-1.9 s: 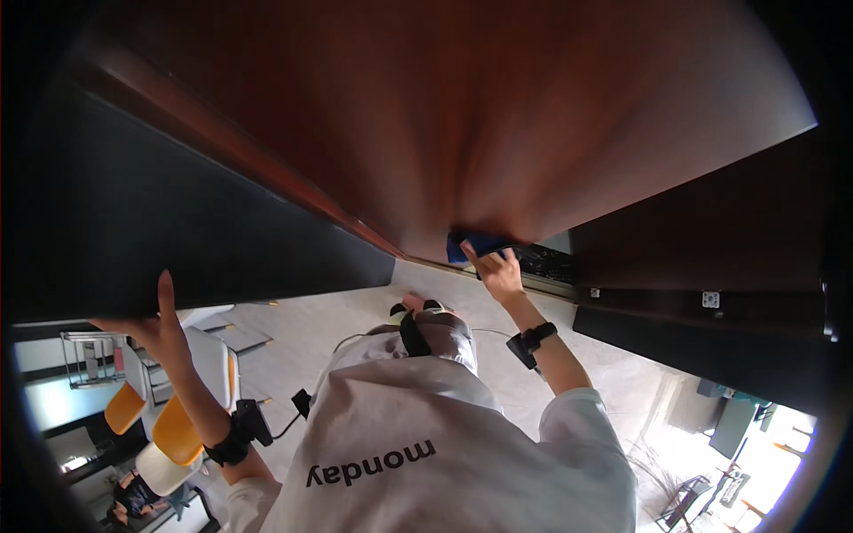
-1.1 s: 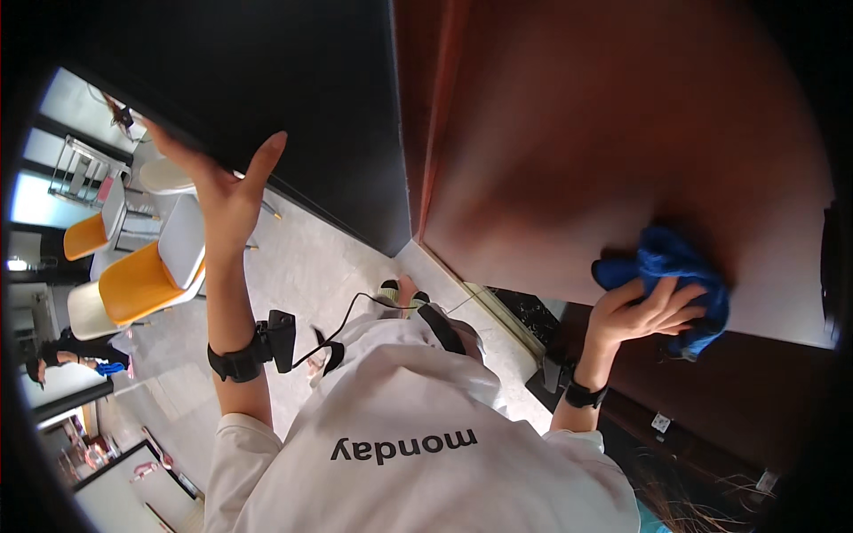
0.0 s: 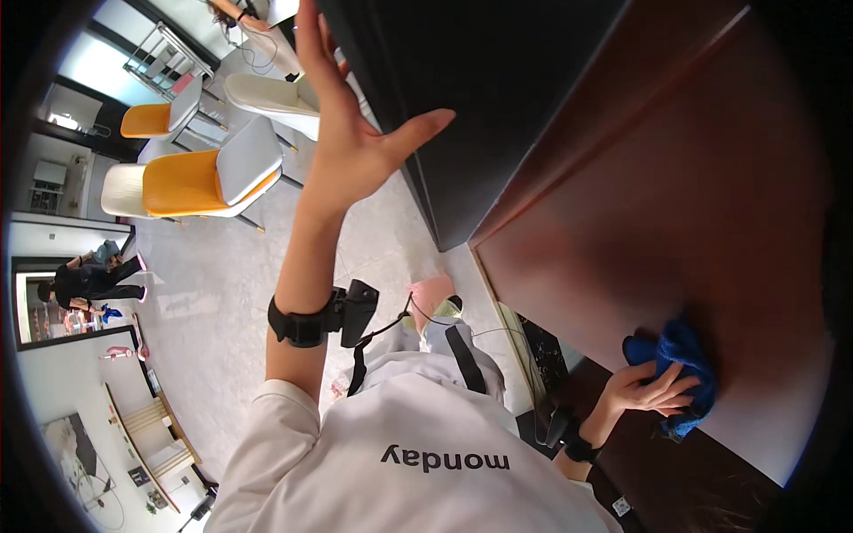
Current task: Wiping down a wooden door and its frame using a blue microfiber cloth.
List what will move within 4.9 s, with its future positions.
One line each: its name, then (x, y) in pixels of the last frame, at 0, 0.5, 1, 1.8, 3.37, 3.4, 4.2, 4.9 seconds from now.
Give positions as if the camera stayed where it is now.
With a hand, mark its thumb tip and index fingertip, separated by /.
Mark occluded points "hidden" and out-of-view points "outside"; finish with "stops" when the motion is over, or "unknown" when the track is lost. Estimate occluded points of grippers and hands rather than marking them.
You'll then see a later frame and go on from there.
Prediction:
blue microfiber cloth: (676, 373) (658, 357) (694, 399) (767, 412) (540, 286) (541, 284) (513, 251) (583, 286)
left hand: (441, 117)/(324, 11) (438, 111)/outside (437, 96)/(301, 8) (275, 319)/(281, 329) (346, 322)/(347, 337) (347, 320)/(348, 334) (380, 339)/(375, 351) (366, 325)/(362, 338)
right hand: (659, 363)/(678, 359) (647, 353)/(661, 344) (700, 382)/(725, 395) (769, 374)/(796, 407) (535, 290)/(532, 274) (538, 291)/(535, 274) (512, 259)/(511, 242) (580, 286)/(580, 269)

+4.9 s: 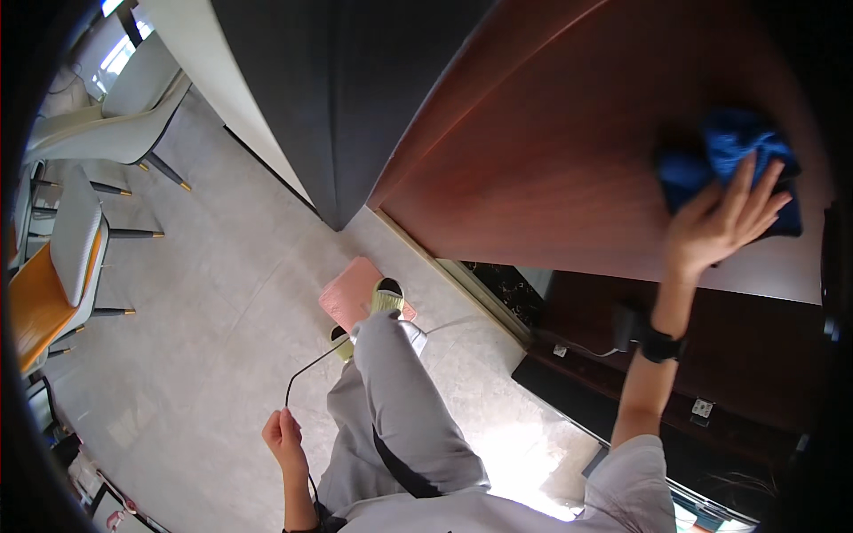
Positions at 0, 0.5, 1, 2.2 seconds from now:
blue microfiber cloth: (732, 173) (529, 233) (590, 242) hidden
left hand: (285, 409)/(294, 433) (282, 407)/(289, 428) (284, 398)/(291, 424) (194, 414)/(199, 424)
right hand: (707, 175)/(723, 139) (524, 251)/(515, 233) (585, 251)/(584, 231) unknown

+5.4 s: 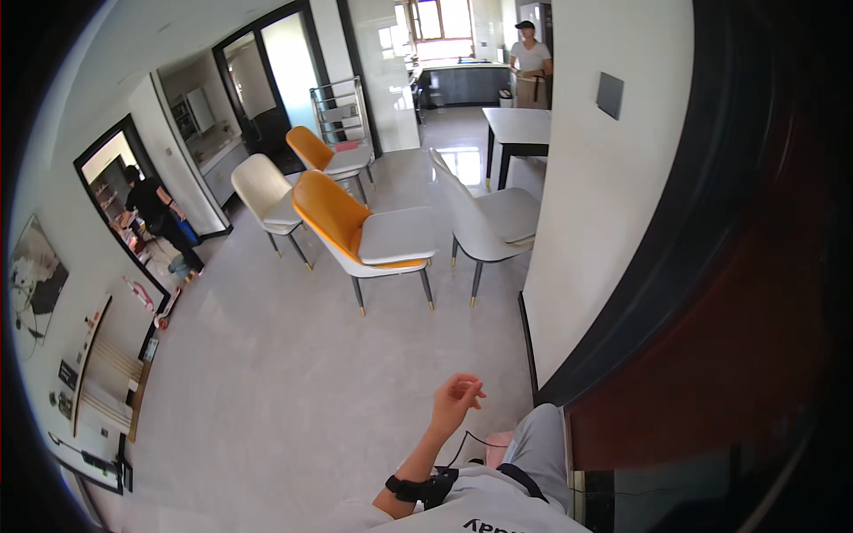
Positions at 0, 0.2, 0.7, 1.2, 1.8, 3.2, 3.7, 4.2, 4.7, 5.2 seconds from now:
blue microfiber cloth: hidden hidden hidden hidden (785, 325) (767, 345) (761, 348) (731, 410) (713, 405) (772, 376)
left hand: (480, 384)/(481, 382) (482, 384)/(482, 383) (492, 389)/(492, 387) (495, 386)/(496, 385) (495, 380)/(494, 380) outside (664, 336)/(668, 346) (711, 226)/(686, 160) (720, 195)/(708, 140) (723, 210)/(723, 167)

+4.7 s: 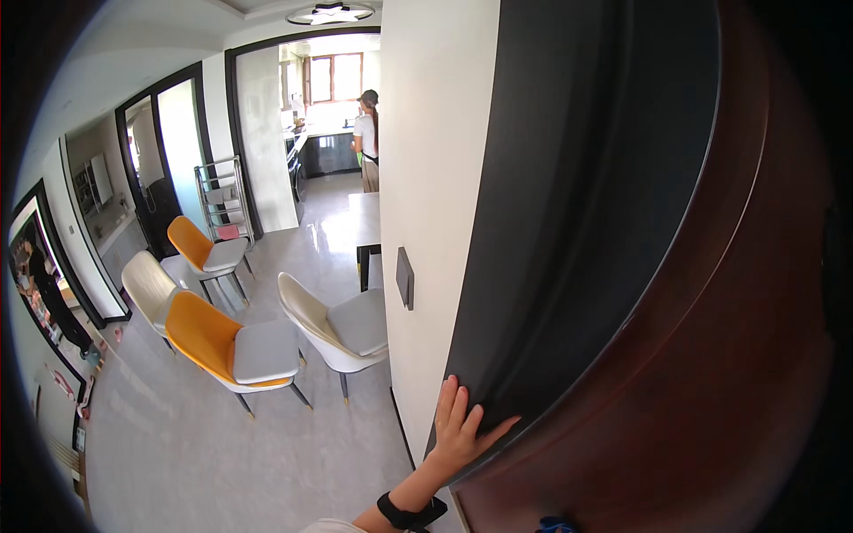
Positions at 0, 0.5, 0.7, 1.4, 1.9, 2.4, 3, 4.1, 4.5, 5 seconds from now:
blue microfiber cloth: (557, 525) (604, 528) (622, 532) (623, 530) outside (625, 526) (742, 468) hidden hidden hidden
left hand: (513, 418)/(478, 402) (514, 434)/(499, 423) (481, 525)/(499, 520) (402, 529)/(403, 524) outside outside (360, 395)/(357, 357) (529, 375)/(463, 301) (529, 374)/(464, 301) (521, 367)/(461, 297)
right hand: outside/(560, 531) outside/(610, 527) (611, 531)/(625, 521) outside/(629, 529) outside/(627, 528) (614, 528)/(633, 518) (739, 485)/(745, 457) unknown

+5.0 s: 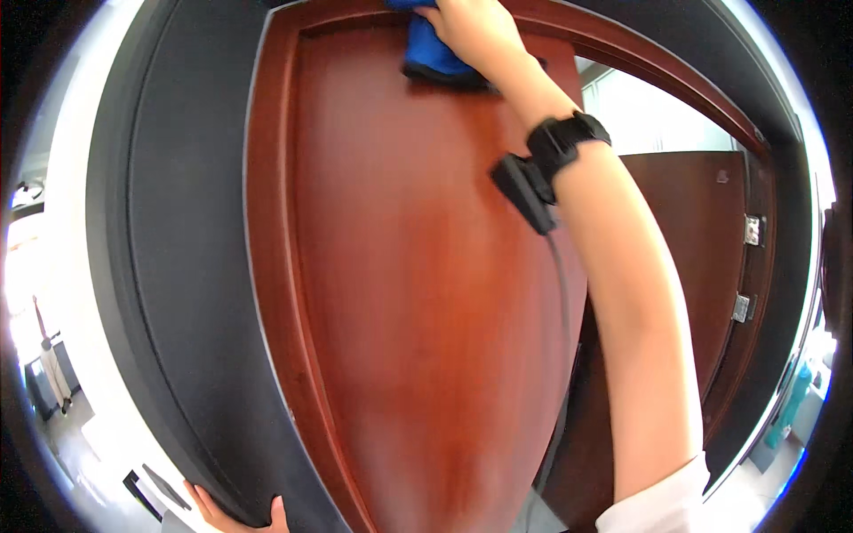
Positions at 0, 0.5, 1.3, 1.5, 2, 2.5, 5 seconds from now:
blue microfiber cloth: (440, 44) (607, 60) (656, 74) (632, 72) (516, 48) (625, 72) (623, 79)
right hand: (438, 4)/(450, 1) (597, 25)/(608, 27) (653, 41)/(657, 37) (629, 35)/(638, 39) (521, 1)/(526, 4) (609, 26)/(626, 28) (632, 40)/(634, 38)

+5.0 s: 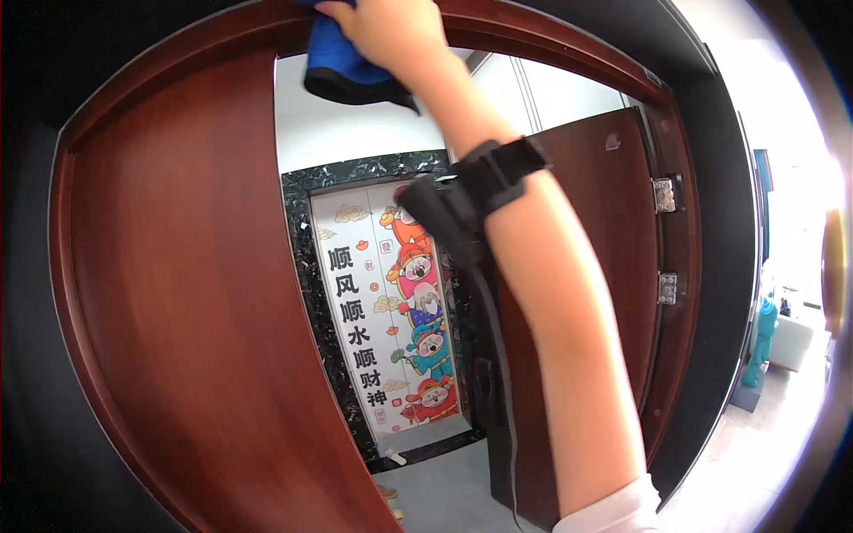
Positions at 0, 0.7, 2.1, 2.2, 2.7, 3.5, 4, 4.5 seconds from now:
blue microfiber cloth: (349, 56) (521, 46) (95, 327) (110, 379) outside (127, 437) outside outside
right hand: outside (498, 17)/(506, 10) (77, 310)/(67, 273) (87, 347)/(73, 310) outside (129, 431)/(104, 397) outside outside

